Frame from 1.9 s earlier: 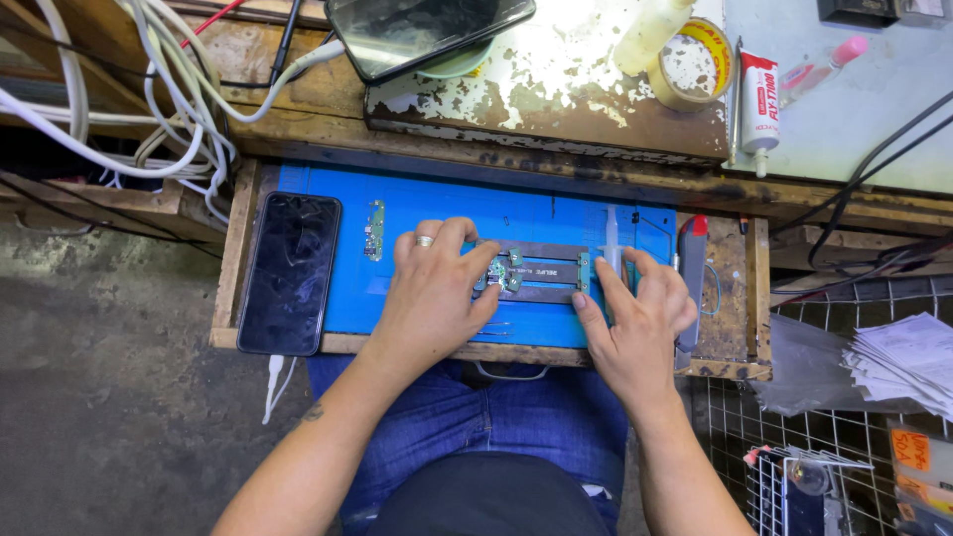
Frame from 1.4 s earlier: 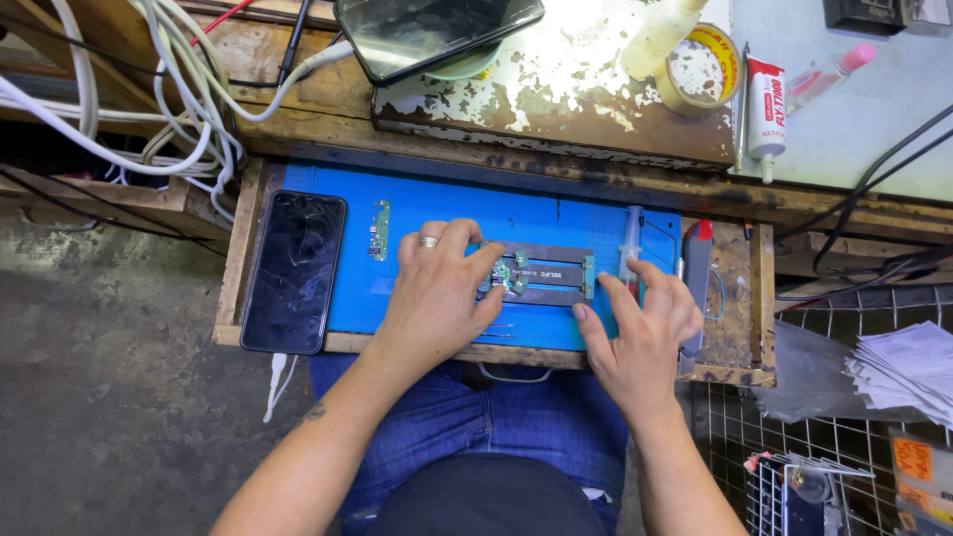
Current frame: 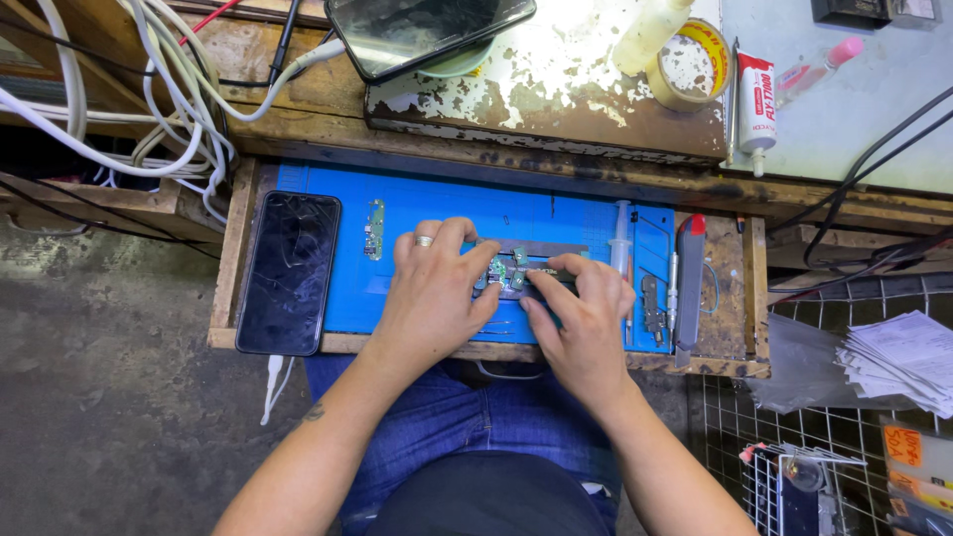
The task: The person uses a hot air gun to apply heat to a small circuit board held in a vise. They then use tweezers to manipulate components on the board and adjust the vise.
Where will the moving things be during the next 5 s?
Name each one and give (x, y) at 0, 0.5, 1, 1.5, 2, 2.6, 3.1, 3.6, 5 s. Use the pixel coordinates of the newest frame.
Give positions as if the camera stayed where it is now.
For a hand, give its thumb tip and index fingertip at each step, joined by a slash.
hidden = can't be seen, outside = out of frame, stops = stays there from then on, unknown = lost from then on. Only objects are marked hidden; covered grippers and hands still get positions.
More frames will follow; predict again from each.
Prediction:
right hand: (527, 305)/(531, 276) (577, 296)/(586, 270) (595, 302)/(604, 274) (592, 304)/(607, 275) (586, 305)/(601, 270) (587, 309)/(606, 276) (583, 308)/(603, 278) (582, 310)/(603, 274) (527, 313)/(539, 268)

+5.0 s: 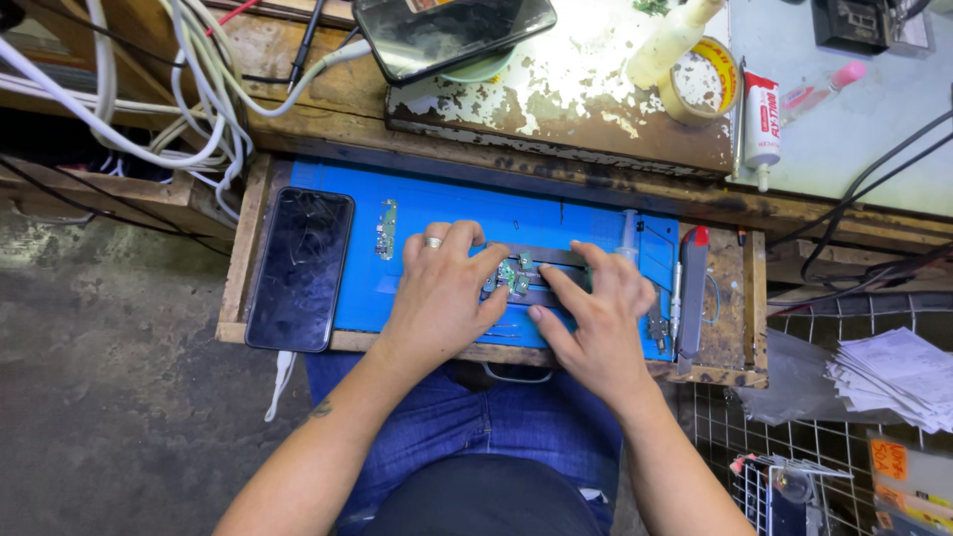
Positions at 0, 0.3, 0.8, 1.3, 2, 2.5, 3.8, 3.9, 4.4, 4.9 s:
right hand: (534, 314)/(547, 271) (525, 314)/(537, 270) (598, 304)/(607, 281) (587, 305)/(604, 278) (592, 309)/(603, 292) (590, 309)/(607, 283) (589, 309)/(610, 279) (591, 306)/(612, 278) (585, 307)/(607, 280) (583, 309)/(607, 279)

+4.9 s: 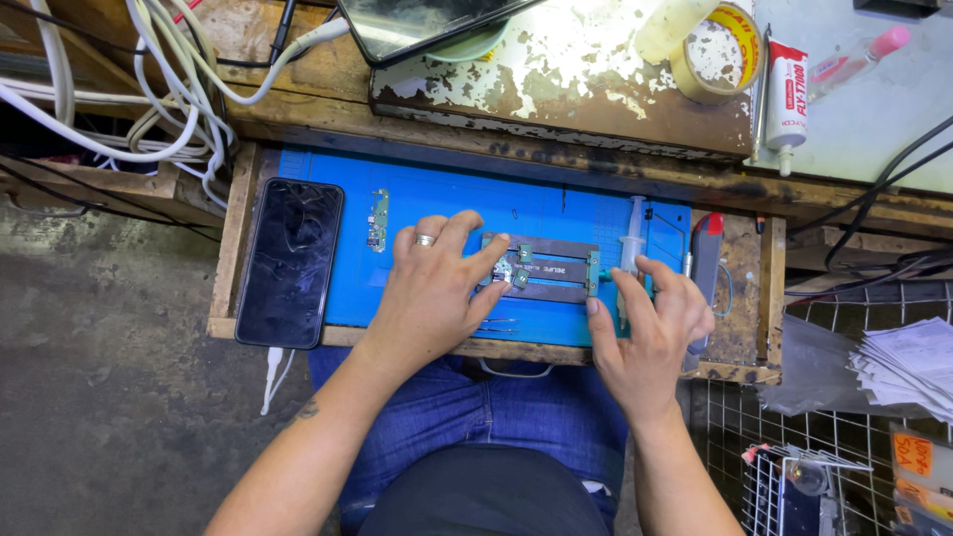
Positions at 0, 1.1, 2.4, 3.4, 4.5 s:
right hand: (586, 305)/(611, 273) (591, 303)/(610, 282) (587, 305)/(604, 282) (574, 323)/(603, 284) (573, 323)/(607, 280)

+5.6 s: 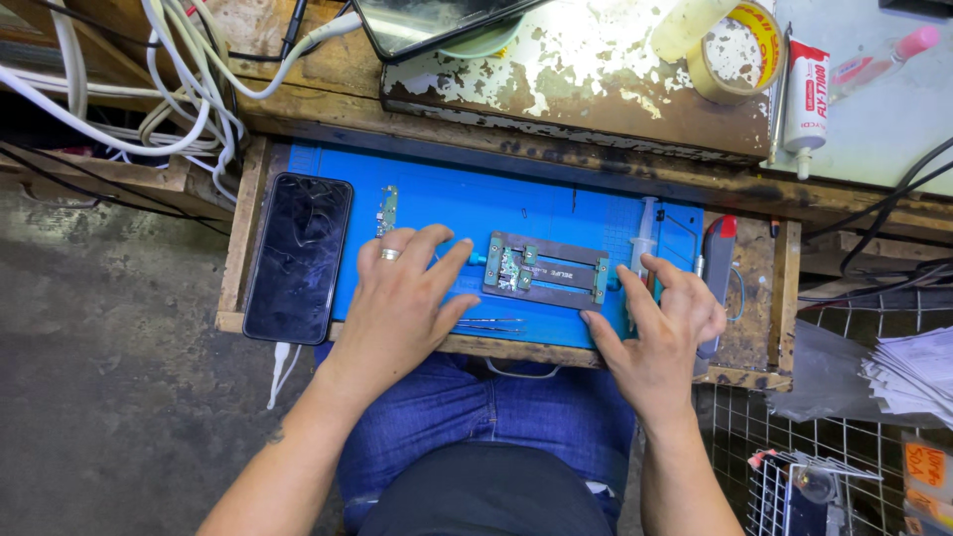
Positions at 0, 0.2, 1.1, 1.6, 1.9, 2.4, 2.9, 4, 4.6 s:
metal tweezers: (479, 323) (479, 323) (479, 323) (479, 323) (479, 323) (486, 332) (501, 333) (413, 291) (419, 284)
left hand: (472, 306)/(469, 243) (491, 304)/(490, 231) (501, 340)/(507, 295) (426, 309)/(425, 288) (413, 289)/(403, 263) (464, 341)/(462, 332) (471, 332)/(467, 330) (391, 315)/(393, 270) (391, 313)/(394, 267)
right hand: (584, 320)/(618, 275) (584, 318)/(617, 275) (585, 317)/(618, 276) (585, 318)/(620, 272) (588, 317)/(619, 274) (596, 312)/(625, 275) stops

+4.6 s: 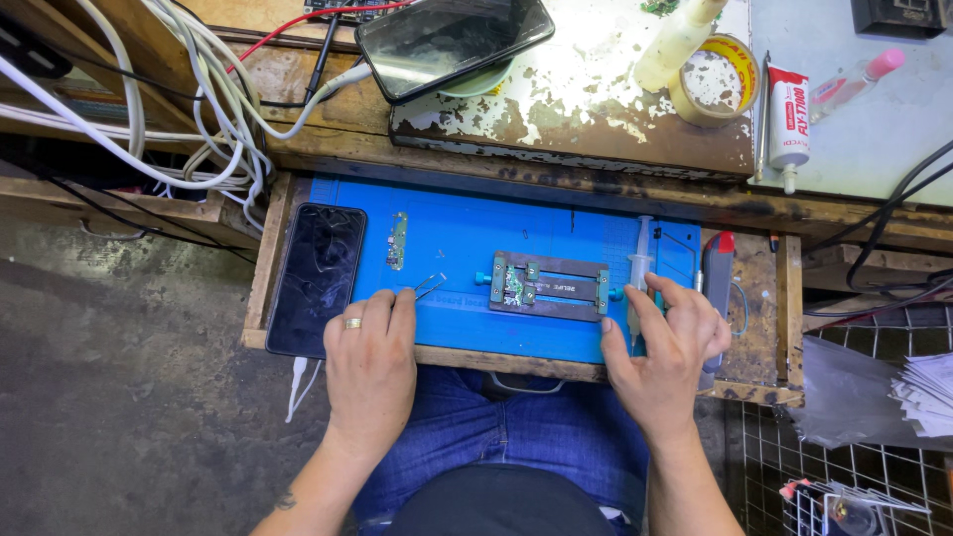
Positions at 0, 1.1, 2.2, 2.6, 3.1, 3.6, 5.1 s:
metal tweezers: (418, 290) (419, 293) (419, 292) (419, 292) (419, 293) (419, 291) (495, 299)
left hand: (402, 330)/(404, 287) (403, 339)/(405, 298) (405, 335)/(406, 291) (406, 333)/(406, 292) (406, 331)/(408, 293) (407, 331)/(409, 293) (465, 322)/(488, 290)

